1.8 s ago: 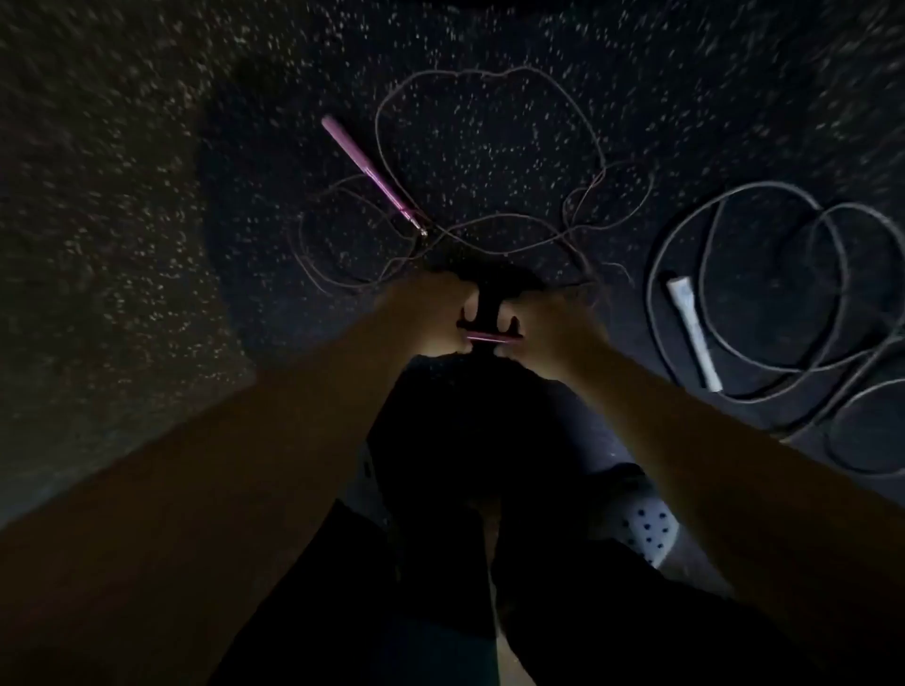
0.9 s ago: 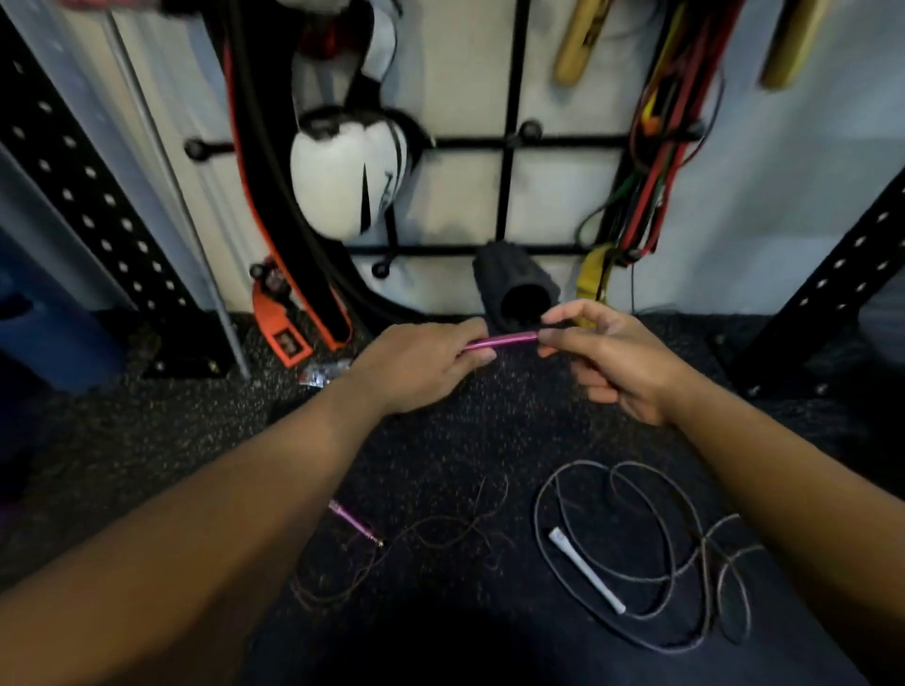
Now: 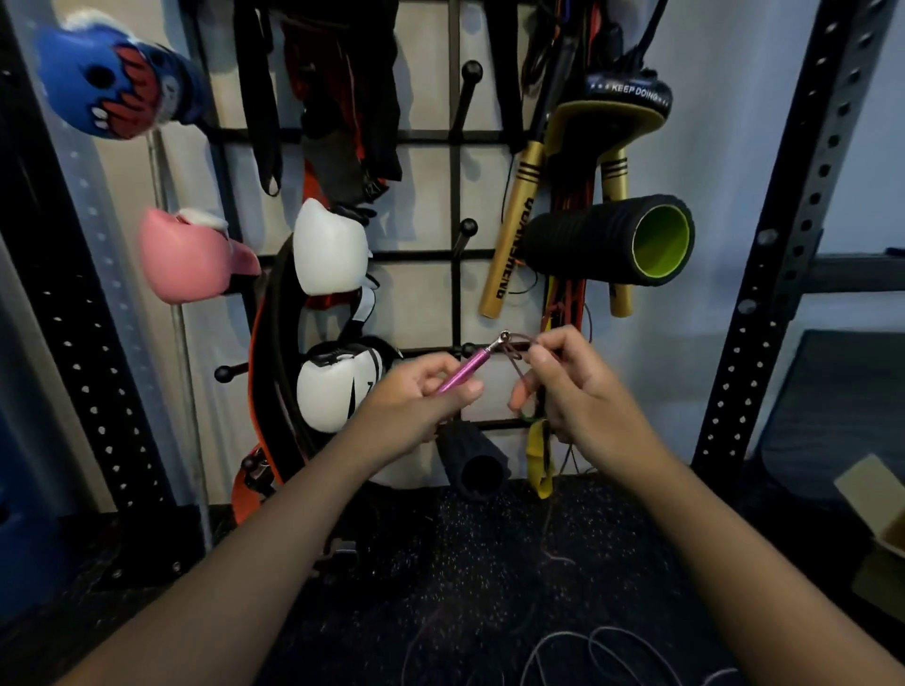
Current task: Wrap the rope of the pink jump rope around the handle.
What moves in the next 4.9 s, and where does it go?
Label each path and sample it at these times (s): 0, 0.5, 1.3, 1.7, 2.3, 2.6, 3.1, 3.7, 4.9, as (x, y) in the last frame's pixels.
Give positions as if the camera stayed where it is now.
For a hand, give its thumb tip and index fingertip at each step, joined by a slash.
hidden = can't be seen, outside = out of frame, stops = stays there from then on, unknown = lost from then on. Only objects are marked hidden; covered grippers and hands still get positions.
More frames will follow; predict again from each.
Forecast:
pink jump rope: (458, 375) (418, 410) (436, 431) (432, 435) (441, 439) (401, 440) (432, 443) (422, 444) (419, 430)
left hand: (479, 378)/(472, 397) (446, 406)/(444, 455) (471, 427)/(484, 460) (467, 427)/(489, 454) (477, 436)/(507, 455) (428, 392)/(443, 364) (467, 438)/(476, 467) (463, 431)/(478, 468) (465, 423)/(484, 459)
right hand: (535, 345)/(528, 361) (488, 389)/(477, 401) (478, 422)/(481, 434) (486, 413)/(491, 418) (503, 393)/(503, 411) (446, 484)/(439, 524) (491, 407)/(488, 415) (509, 390)/(494, 401) (491, 405)/(501, 425)

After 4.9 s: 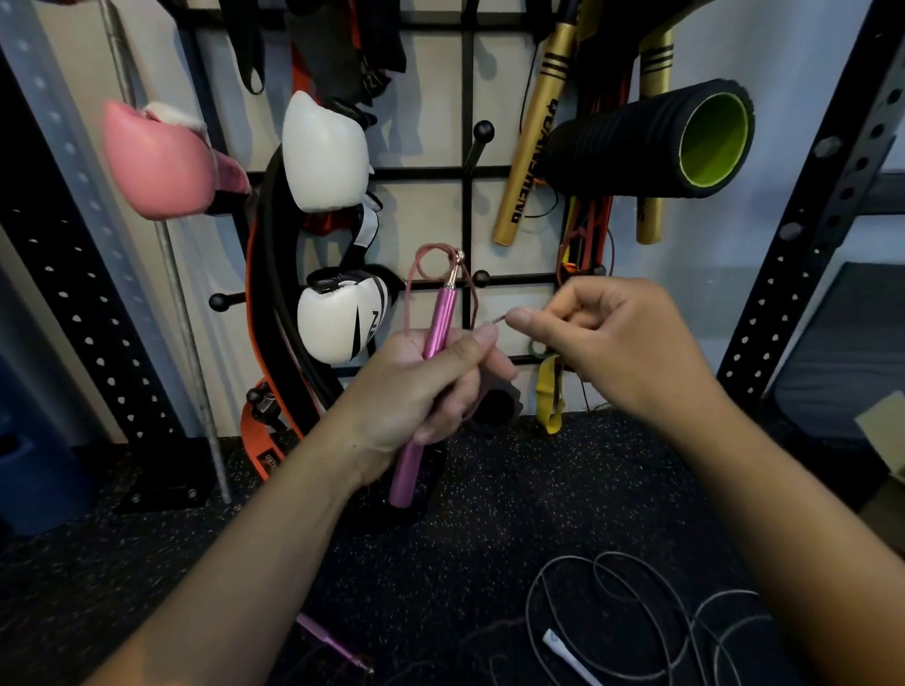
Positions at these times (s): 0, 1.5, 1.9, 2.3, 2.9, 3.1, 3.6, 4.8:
pink jump rope: (434, 344) (448, 357) (429, 336) (412, 341) (360, 282) (434, 354) (425, 355) (407, 325)
left hand: (490, 333)/(512, 376) (504, 350)/(492, 392) (485, 324)/(489, 375) (474, 317)/(492, 360) (406, 251)/(424, 237) (477, 342)/(473, 394) (491, 361)/(477, 413) (451, 281)/(495, 313)
right hand: (518, 317)/(529, 340) (519, 312)/(517, 336) (533, 304)/(526, 338) (532, 302)/(533, 317) (452, 424)/(429, 437) (471, 386)/(455, 407) (487, 359)/(491, 365) (532, 315)/(534, 356)

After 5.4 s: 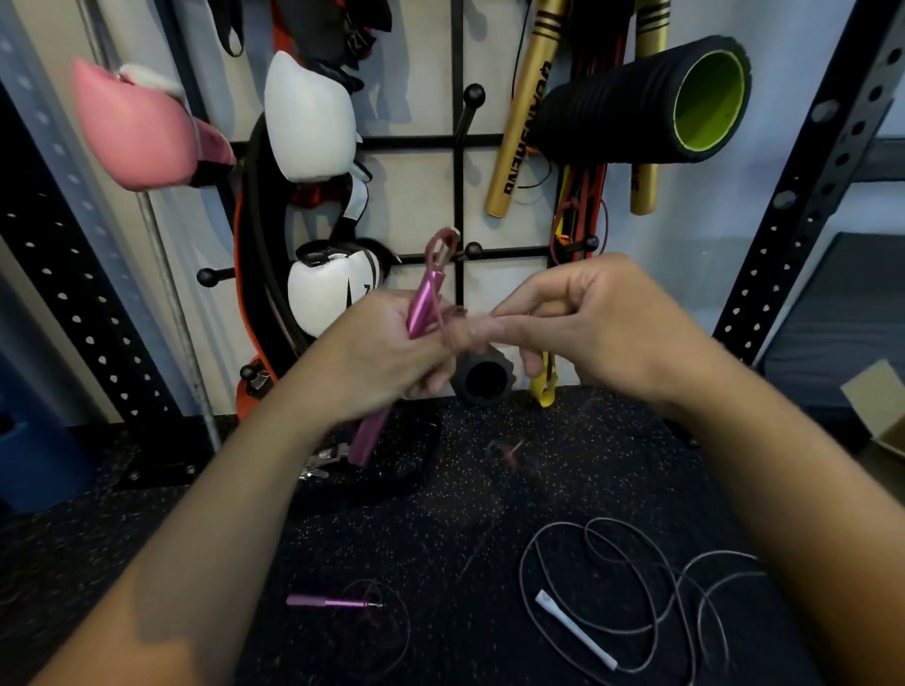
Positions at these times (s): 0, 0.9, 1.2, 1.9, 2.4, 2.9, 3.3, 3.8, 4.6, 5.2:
pink jump rope: (419, 320) (406, 302) (392, 280) (426, 323) (408, 307) (410, 309) (414, 305) (334, 312) (419, 336) (394, 312)
left hand: (484, 325)/(465, 363) (470, 289)/(487, 336) (452, 256)/(468, 304) (492, 333)/(470, 376) (476, 301)/(483, 354) (479, 304)/(490, 359) (473, 303)/(472, 363) (354, 230)/(389, 217) (475, 353)/(467, 398) (452, 320)/(452, 372)
right hand: (487, 326)/(494, 341) (525, 260)/(518, 303) (531, 266)/(516, 287) (487, 334)/(503, 343) (526, 287)/(521, 303) (518, 270)/(514, 278) (498, 283)/(502, 303) (425, 398)/(447, 442) (560, 266)/(559, 287) (521, 315)/(494, 312)

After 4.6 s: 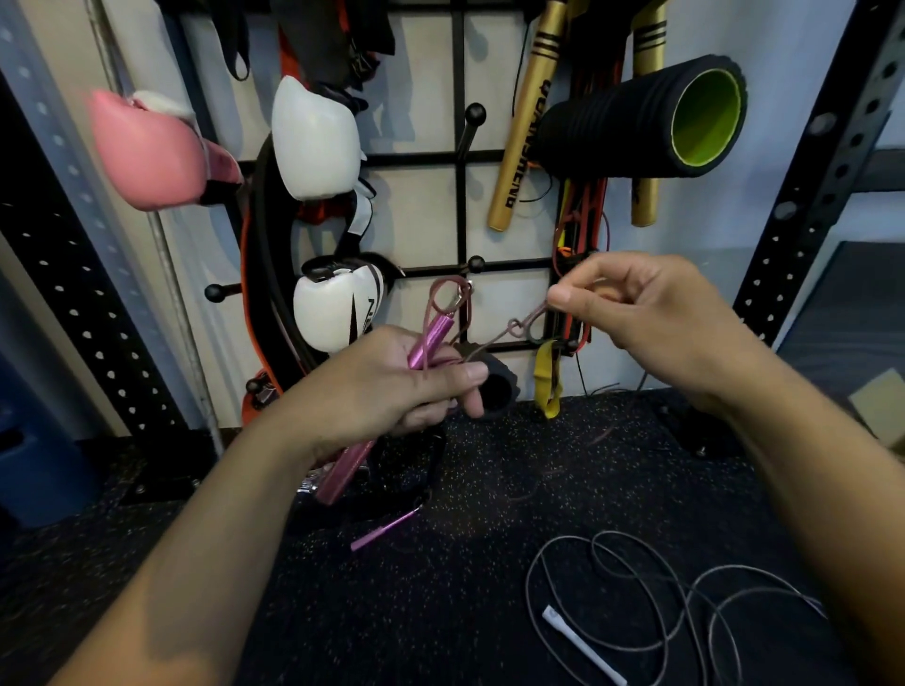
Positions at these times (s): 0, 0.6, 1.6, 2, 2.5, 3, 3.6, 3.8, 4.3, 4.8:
pink jump rope: (423, 354) (397, 331) (385, 327) (353, 326) (412, 344) (400, 326) (393, 312) (374, 305) (444, 363) (445, 361)
left hand: (477, 371)/(470, 415) (454, 339)/(455, 389) (443, 339)/(438, 392) (374, 227)/(408, 223) (479, 340)/(469, 387) (471, 327)/(462, 391) (465, 298)/(471, 365) (434, 264)/(461, 323) (490, 351)/(483, 407) (510, 366)/(503, 404)
right hand: (560, 285)/(560, 305) (523, 334)/(496, 330) (522, 309)/(526, 349) (478, 355)/(473, 393) (521, 300)/(531, 313) (542, 271)/(547, 284) (543, 259)/(532, 298) (536, 267)/(520, 297) (486, 403)/(476, 420) (527, 384)/(537, 390)

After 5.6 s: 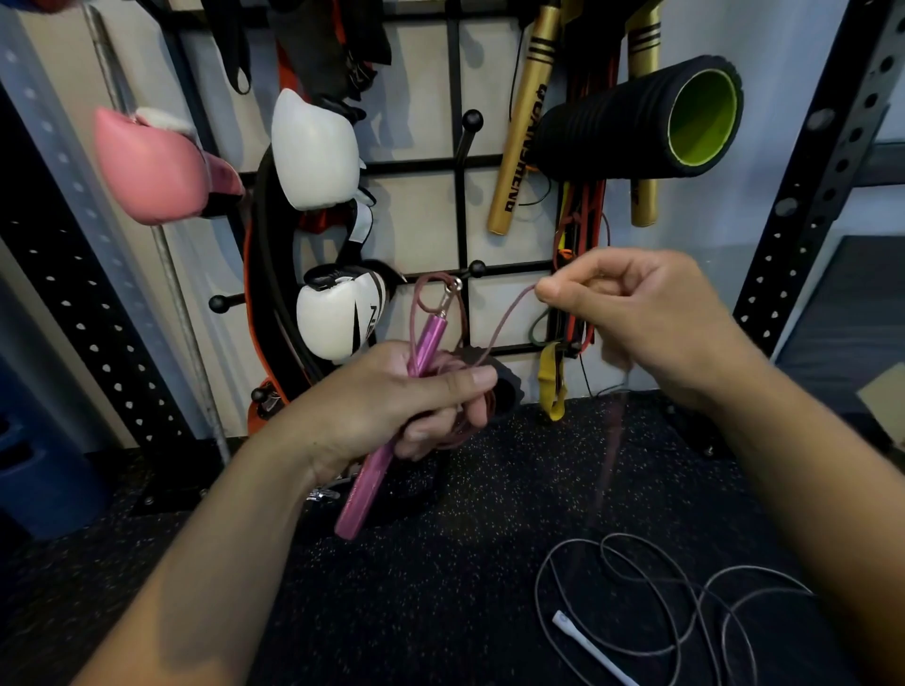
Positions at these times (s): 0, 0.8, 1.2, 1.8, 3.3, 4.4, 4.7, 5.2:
pink jump rope: (421, 361) (359, 345) (407, 322) (383, 337) (374, 371) (346, 370) (380, 327) (394, 350)
left hand: (486, 371)/(478, 422) (389, 244)/(418, 262) (438, 310)/(449, 333) (459, 349)/(442, 400) (408, 369)/(405, 405) (372, 267)/(381, 297) (417, 309)/(437, 341) (461, 335)/(466, 396)
right hand: (550, 284)/(559, 305) (525, 304)/(523, 336) (469, 403)/(453, 414) (514, 321)/(518, 340) (582, 230)/(542, 264) (509, 326)/(493, 346) (460, 425)/(437, 437) (517, 310)/(511, 324)

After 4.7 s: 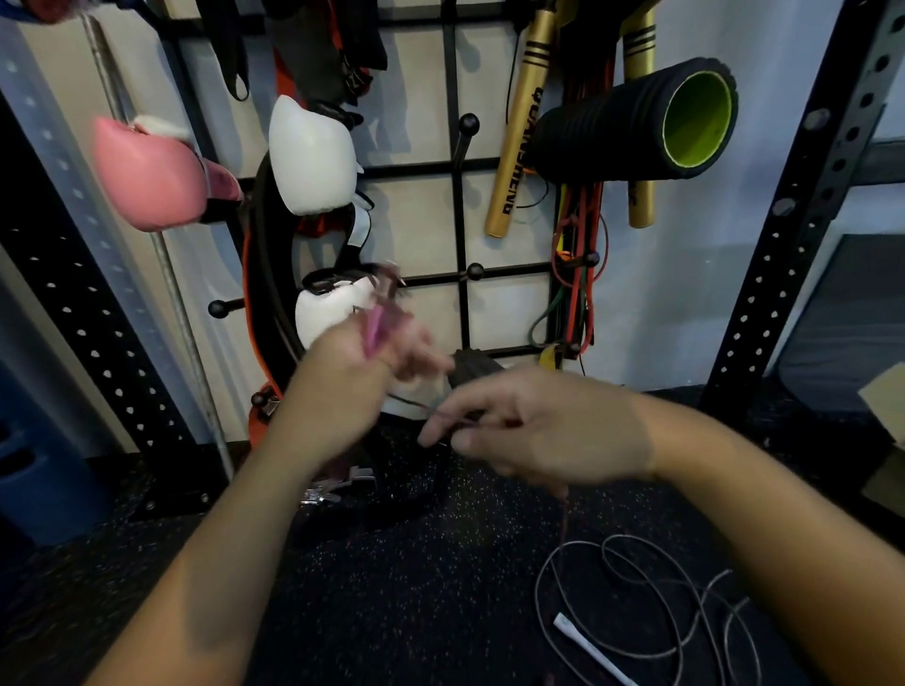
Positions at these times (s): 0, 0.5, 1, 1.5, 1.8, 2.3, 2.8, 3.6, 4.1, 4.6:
pink jump rope: (375, 332) (388, 355) (354, 349) (411, 362) (393, 349) (390, 358) (410, 366) (402, 367) (390, 371) (441, 381)
left hand: (411, 314)/(432, 346) (454, 340)/(459, 400) (367, 239)/(404, 261) (474, 346)/(473, 409) (464, 330)/(468, 395) (443, 294)/(470, 355) (458, 352)/(451, 406) (473, 348)/(474, 409) (408, 294)/(452, 308) (480, 361)/(480, 427)
right hand: (454, 429)/(432, 441) (510, 314)/(505, 328) (494, 319)/(493, 363) (481, 366)/(494, 371) (502, 324)/(474, 339) (498, 315)/(503, 354) (462, 394)/(451, 400) (483, 336)/(491, 358) (455, 433)/(442, 425) (480, 423)/(486, 399)

